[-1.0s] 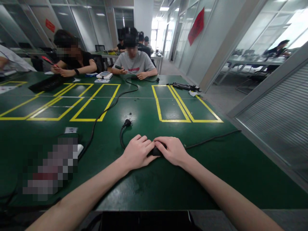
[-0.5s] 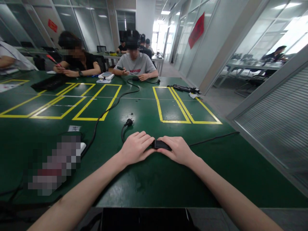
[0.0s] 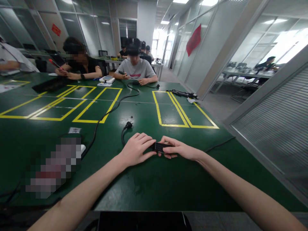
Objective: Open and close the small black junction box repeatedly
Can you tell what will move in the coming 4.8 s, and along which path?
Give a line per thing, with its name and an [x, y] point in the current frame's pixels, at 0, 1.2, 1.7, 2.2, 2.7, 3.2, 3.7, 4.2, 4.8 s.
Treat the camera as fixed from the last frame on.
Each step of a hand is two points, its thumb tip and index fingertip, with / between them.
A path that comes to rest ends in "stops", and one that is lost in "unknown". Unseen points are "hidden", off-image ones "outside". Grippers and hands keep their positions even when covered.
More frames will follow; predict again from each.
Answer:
small black junction box with power cord: [161, 148] [212, 123] [209, 126] [209, 127] [210, 127] [202, 129] [157, 157] [156, 153] [154, 149]
black junction box lid: [161, 146] [212, 121] [210, 122] hidden hidden hidden hidden [157, 139] [157, 139]
left hand: [156, 152]/[156, 143] [153, 153]/[156, 148] [153, 153]/[155, 149] [153, 153]/[155, 150] [152, 153]/[154, 150] [152, 154]/[154, 151] [159, 163]/[155, 155] [155, 155]/[155, 151] [151, 152]/[150, 144]
right hand: [163, 150]/[163, 147] [205, 125]/[212, 122] [211, 122]/[212, 123] unknown

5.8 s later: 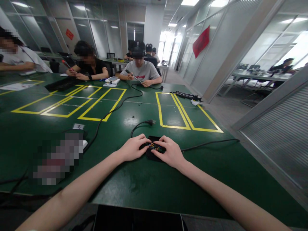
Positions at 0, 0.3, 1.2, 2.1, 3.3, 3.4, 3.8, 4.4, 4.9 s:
small black junction box with power cord: [154, 148] [154, 147] [152, 156] [153, 149] stops
left hand: [148, 146]/[152, 144] [147, 146]/[150, 144] [145, 153]/[144, 155] [146, 153]/[146, 148] [145, 148]/[144, 151] [145, 147]/[144, 151] [145, 147]/[146, 149] [146, 144]/[148, 141] [146, 140]/[147, 137]
right hand: [151, 150]/[152, 144] [149, 150]/[151, 142] [159, 155]/[161, 157] [160, 147]/[160, 148] [159, 145]/[164, 152] [159, 145]/[164, 151] [158, 142]/[162, 149] [158, 139]/[159, 134] [158, 139]/[157, 136]

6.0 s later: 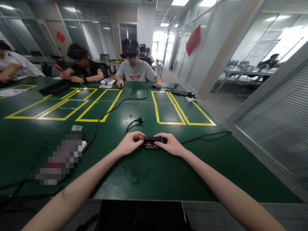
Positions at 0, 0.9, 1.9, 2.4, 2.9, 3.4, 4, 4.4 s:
small black junction box with power cord: [152, 146] [150, 146] [153, 147] [153, 147] [157, 150] [154, 146] [153, 145] [155, 149]
black junction box lid: [152, 139] [150, 142] [153, 144] [153, 145] [157, 147] [154, 144] [153, 143] [155, 147]
left hand: [144, 141]/[146, 139] [147, 144]/[148, 141] [153, 151]/[145, 148] [153, 145]/[150, 147] [154, 152]/[157, 142] [154, 150]/[153, 141] [154, 150]/[151, 143] [154, 152]/[153, 144]
right hand: [155, 142]/[152, 140] [154, 144]/[152, 143] [152, 152]/[159, 150] [152, 148]/[159, 151] [155, 139]/[166, 152] [154, 149]/[153, 145] [155, 146]/[154, 144] [157, 153]/[158, 147]

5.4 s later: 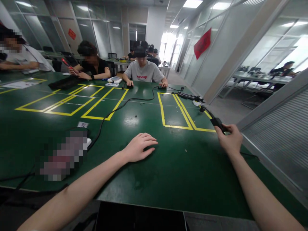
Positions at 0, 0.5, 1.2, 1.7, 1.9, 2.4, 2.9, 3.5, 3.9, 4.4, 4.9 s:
small black junction box with power cord: [218, 124] [217, 129] [211, 134] [214, 133] [214, 131] [212, 133] [153, 154] [155, 151] [154, 149] stops
black junction box lid: [218, 122] [217, 128] [216, 131] hidden hidden hidden hidden [158, 140] stops
left hand: [154, 149]/[158, 146] [153, 148]/[158, 145] [153, 149]/[157, 147] [153, 149]/[156, 148] [153, 149]/[157, 148] [153, 149]/[157, 148] [157, 160]/[156, 150] [153, 154]/[155, 151] [153, 153]/[154, 149] [151, 150]/[153, 147] [149, 145]/[154, 146]
right hand: [215, 126]/[218, 126] [211, 130]/[217, 125] [218, 128]/[217, 131] [206, 132]/[212, 133] [208, 131]/[214, 132] [205, 133]/[211, 132] [153, 158]/[152, 152] [157, 156]/[153, 147] [155, 155]/[152, 141] [153, 154]/[152, 145] [154, 151]/[153, 141]

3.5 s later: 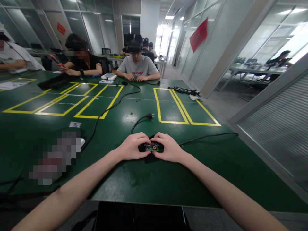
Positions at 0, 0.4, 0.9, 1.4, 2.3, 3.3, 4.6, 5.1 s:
left hand: [149, 151]/[151, 147] [150, 150]/[150, 146] [148, 147]/[150, 144] [145, 142]/[150, 143] [144, 147]/[147, 148] [143, 147]/[149, 145] [144, 146]/[148, 146] [143, 144]/[147, 146]
right hand: [154, 152]/[149, 143] [152, 152]/[149, 138] [150, 151]/[148, 142] [150, 147]/[149, 138] [154, 146]/[155, 147] [156, 143]/[155, 144] [154, 147]/[156, 147] [158, 146]/[162, 151]

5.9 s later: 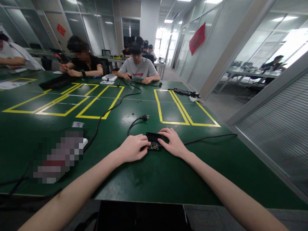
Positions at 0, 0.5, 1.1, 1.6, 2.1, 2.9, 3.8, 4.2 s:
black junction box lid: [154, 137] [154, 137] [152, 142] [153, 143] [154, 144] [154, 148] [154, 144] [155, 144]
left hand: [146, 147]/[149, 148] [145, 144]/[149, 144] [146, 145]/[148, 142] [147, 151]/[151, 143] [147, 151]/[150, 143] [154, 154]/[152, 150] [154, 151]/[153, 144] [154, 150]/[152, 145]
right hand: [158, 139]/[157, 135] [159, 139]/[158, 136] [157, 149]/[158, 144] [159, 151]/[158, 144] [158, 154]/[154, 145] [154, 155]/[153, 148] [158, 151]/[152, 142] [155, 150]/[155, 144]

